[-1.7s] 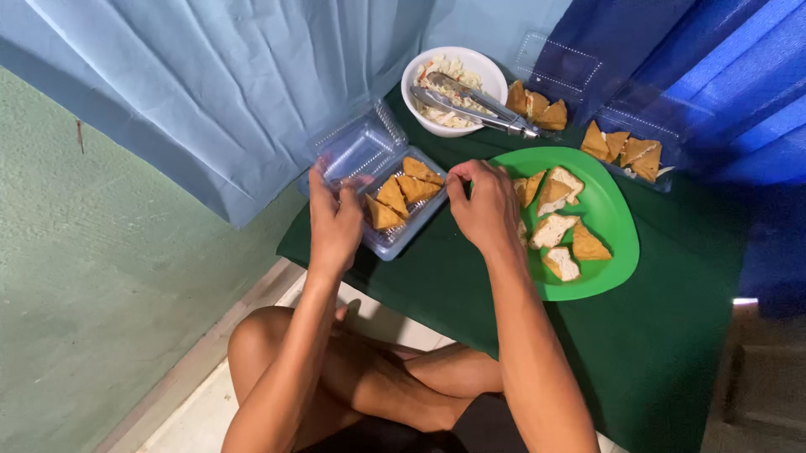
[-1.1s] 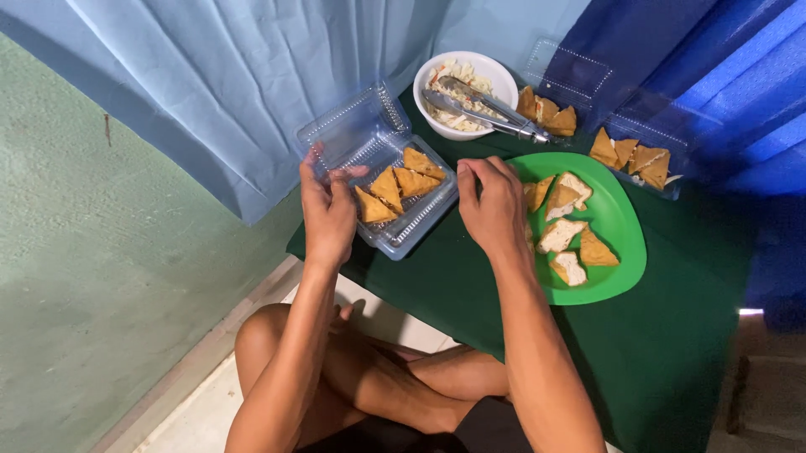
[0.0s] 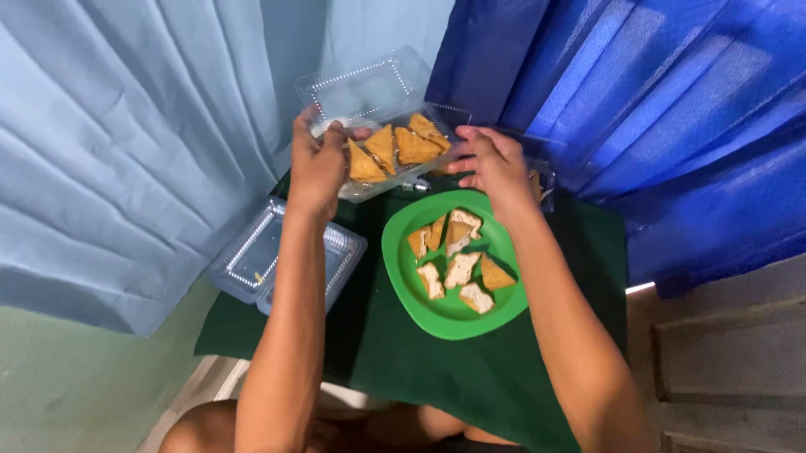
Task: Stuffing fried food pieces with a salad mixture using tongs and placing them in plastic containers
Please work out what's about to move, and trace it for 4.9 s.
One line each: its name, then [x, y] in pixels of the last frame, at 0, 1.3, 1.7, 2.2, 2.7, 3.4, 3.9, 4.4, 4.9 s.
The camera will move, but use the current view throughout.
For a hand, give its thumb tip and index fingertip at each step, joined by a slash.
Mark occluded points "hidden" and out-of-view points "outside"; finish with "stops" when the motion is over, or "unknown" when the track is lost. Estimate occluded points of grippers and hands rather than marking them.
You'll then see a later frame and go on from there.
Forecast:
clear plastic clamshell container of stuffed tofu: [384, 136] [429, 122] [430, 119] [450, 114] [458, 112] [466, 109] [448, 139] [448, 153] [447, 152]
left hand: [334, 126]/[316, 108] [392, 104]/[398, 100] [403, 92]/[395, 94] [328, 163]/[324, 140] [294, 175]/[295, 157] [395, 151]/[401, 127] [378, 156]/[397, 155] [411, 178]/[398, 167] [404, 182]/[393, 166]
right hand: [473, 132]/[460, 131] [494, 108]/[466, 129] [483, 118]/[468, 126] [500, 122]/[481, 128] [506, 125]/[489, 127] [513, 124]/[494, 126] [491, 150]/[485, 156] [490, 162]/[489, 166] [483, 185]/[487, 172]

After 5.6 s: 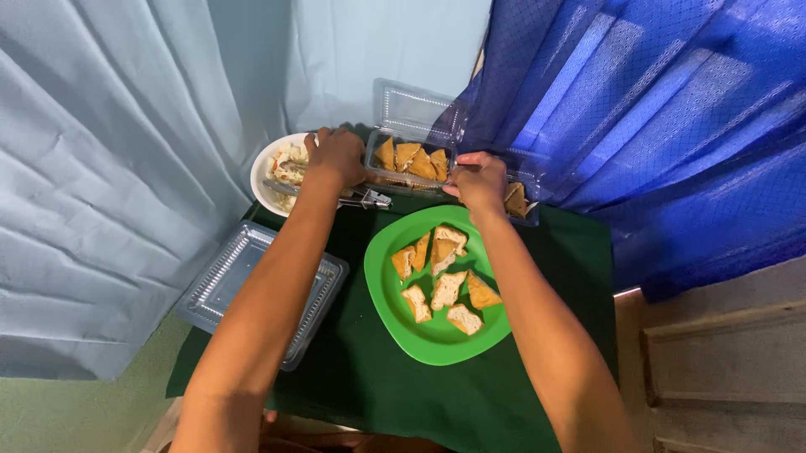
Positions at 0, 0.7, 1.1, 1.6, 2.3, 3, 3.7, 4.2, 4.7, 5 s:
left hand: [373, 179]/[360, 165] [380, 153]/[387, 148] [383, 147]/[378, 145] [390, 159]/[390, 120] [379, 195]/[356, 160] [376, 305]/[372, 287] [364, 308]/[360, 302] [389, 272]/[382, 256] [391, 255]/[389, 241] [418, 251]/[412, 235]
right hand: [457, 170]/[459, 160] [422, 170]/[424, 166] [442, 158]/[438, 157] [433, 167]/[441, 139] [388, 213]/[361, 192] [484, 235]/[476, 223] [447, 229]/[443, 219] [436, 251]/[427, 242] [448, 243]/[443, 235] [455, 244]/[445, 230]

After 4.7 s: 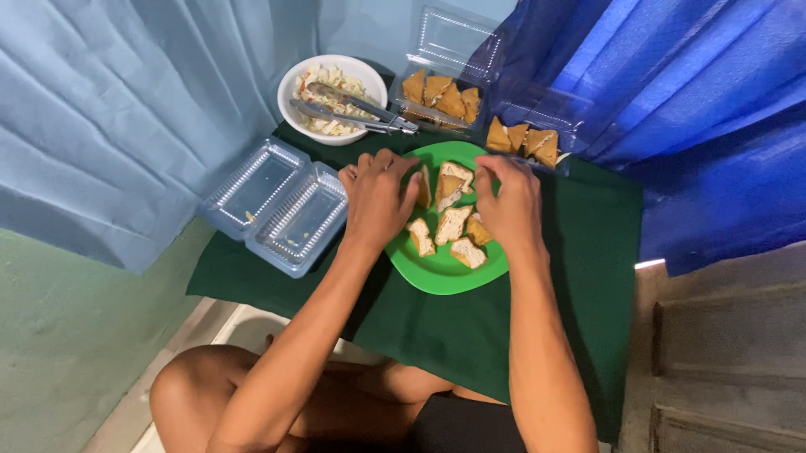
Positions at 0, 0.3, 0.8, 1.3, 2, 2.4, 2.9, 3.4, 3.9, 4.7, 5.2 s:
fried tofu triangle with white cut side: [452, 224] [452, 224] [452, 224] [452, 224] [452, 224] [452, 224] [452, 224] [452, 224] [452, 224] [455, 192] [454, 204]
fried tofu triangle: [448, 191] [448, 191] [448, 191] [448, 191] [448, 191] [448, 191] [441, 198] [448, 178] [447, 168] hidden hidden
left hand: [418, 177]/[417, 164] [445, 179]/[441, 163] [469, 130]/[467, 119] [453, 126]/[455, 117] [416, 176]/[420, 164] [426, 174]/[424, 165] [426, 180]/[429, 175] [428, 178]/[429, 163] [431, 180]/[430, 170] [414, 169]/[423, 165] [418, 197]/[417, 183]
right hand: [478, 171]/[473, 162] [484, 175]/[475, 160] [516, 160]/[515, 147] [469, 143]/[464, 134] [473, 161]/[466, 150] [456, 175]/[451, 160] [447, 194]/[450, 186] [455, 165]/[459, 159] [464, 161]/[472, 138] [471, 191]/[467, 181] [489, 228]/[486, 203]

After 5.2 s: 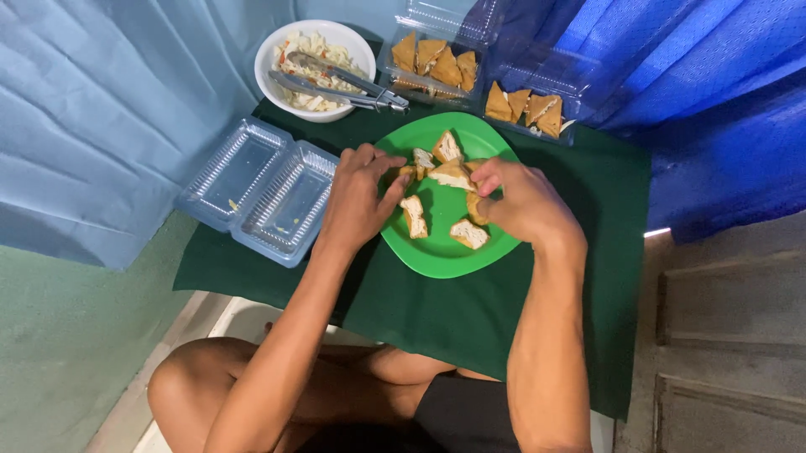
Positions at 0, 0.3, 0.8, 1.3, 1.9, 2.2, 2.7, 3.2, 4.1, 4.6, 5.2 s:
fried tofu triangle with white cut side: [451, 175] [451, 175] [451, 175] [451, 175] [451, 175] [451, 175] [462, 154] [472, 155] [398, 183] [407, 173] [390, 169]
fried tofu triangle: [479, 205] [475, 174] [458, 154] [435, 145] [408, 164] [400, 160] [394, 151] [440, 192] stops
left hand: [406, 181]/[405, 165] [398, 180]/[401, 168] [384, 169]/[390, 153] [411, 160]/[406, 133] [403, 165]/[409, 134] [396, 162]/[392, 139] [394, 155]/[387, 131] [420, 176]/[427, 163] [403, 174]/[405, 165] [388, 164]/[390, 142] [400, 180]/[389, 150]
right hand: [482, 210]/[478, 184] [483, 183]/[473, 144] [462, 169]/[459, 136] [433, 165]/[435, 120] [415, 171]/[418, 138] [491, 154]/[494, 143] [487, 144]/[488, 138] [492, 141]/[491, 131] [416, 189]/[419, 176] [424, 173]/[426, 144] [462, 165]/[460, 155]

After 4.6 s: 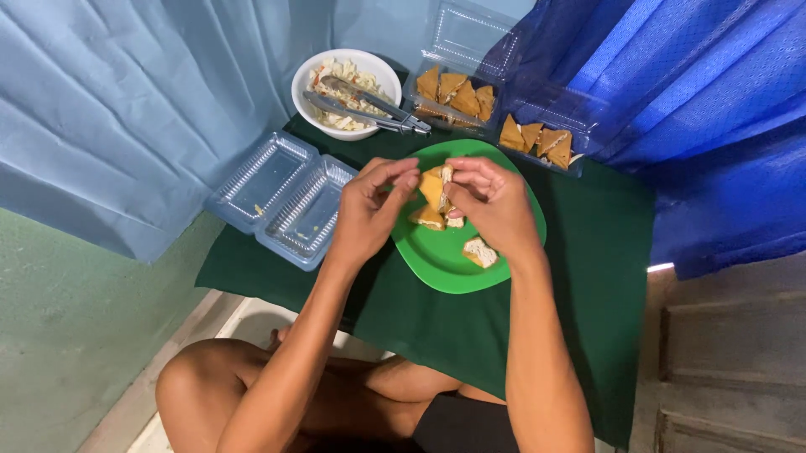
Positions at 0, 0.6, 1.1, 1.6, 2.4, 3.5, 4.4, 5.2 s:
fried tofu triangle with white cut side: [437, 189] [421, 185] [445, 195] [431, 190] [428, 193] [419, 189] stops
left hand: [414, 181]/[416, 162] [422, 197]/[413, 169] [445, 213]/[440, 169] [431, 204]/[427, 176] [423, 201]/[423, 178] [416, 201]/[419, 176] [411, 201]/[417, 179] [420, 212]/[414, 184]
right hand: [445, 193]/[449, 166] [481, 187]/[479, 178] [454, 197]/[455, 182] [440, 195]/[441, 172] [437, 197]/[436, 174] [430, 199]/[431, 179] [425, 200]/[429, 175] [431, 199]/[427, 177]

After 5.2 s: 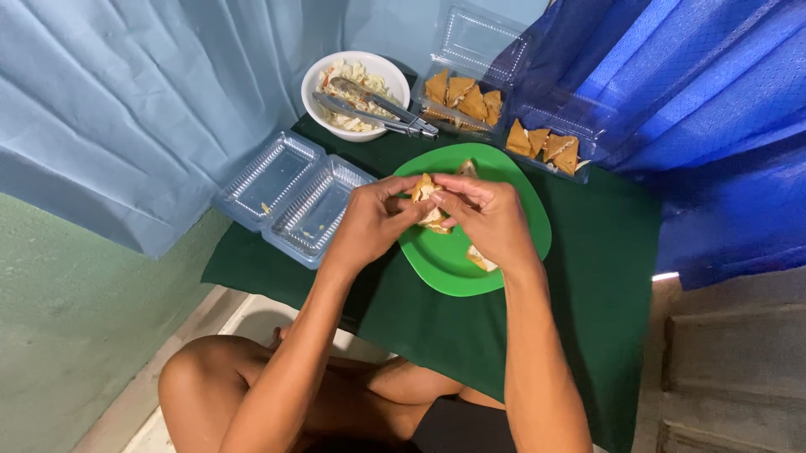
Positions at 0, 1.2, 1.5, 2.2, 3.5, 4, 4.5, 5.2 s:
fried tofu triangle with white cut side: [426, 193] [419, 196] [419, 194] [418, 191] [408, 164] [412, 178] [403, 178] [410, 181]
left hand: [427, 211]/[422, 183] [424, 204]/[422, 193] [418, 200]/[425, 186] [419, 201]/[424, 182] [392, 168]/[396, 153] [401, 184]/[403, 157] stops
right hand: [438, 198]/[435, 176] [433, 201]/[428, 181] [431, 198]/[429, 180] [435, 193]/[432, 174] [419, 173]/[417, 152] [423, 178]/[420, 159] [411, 183]/[410, 169] [416, 188]/[414, 171]

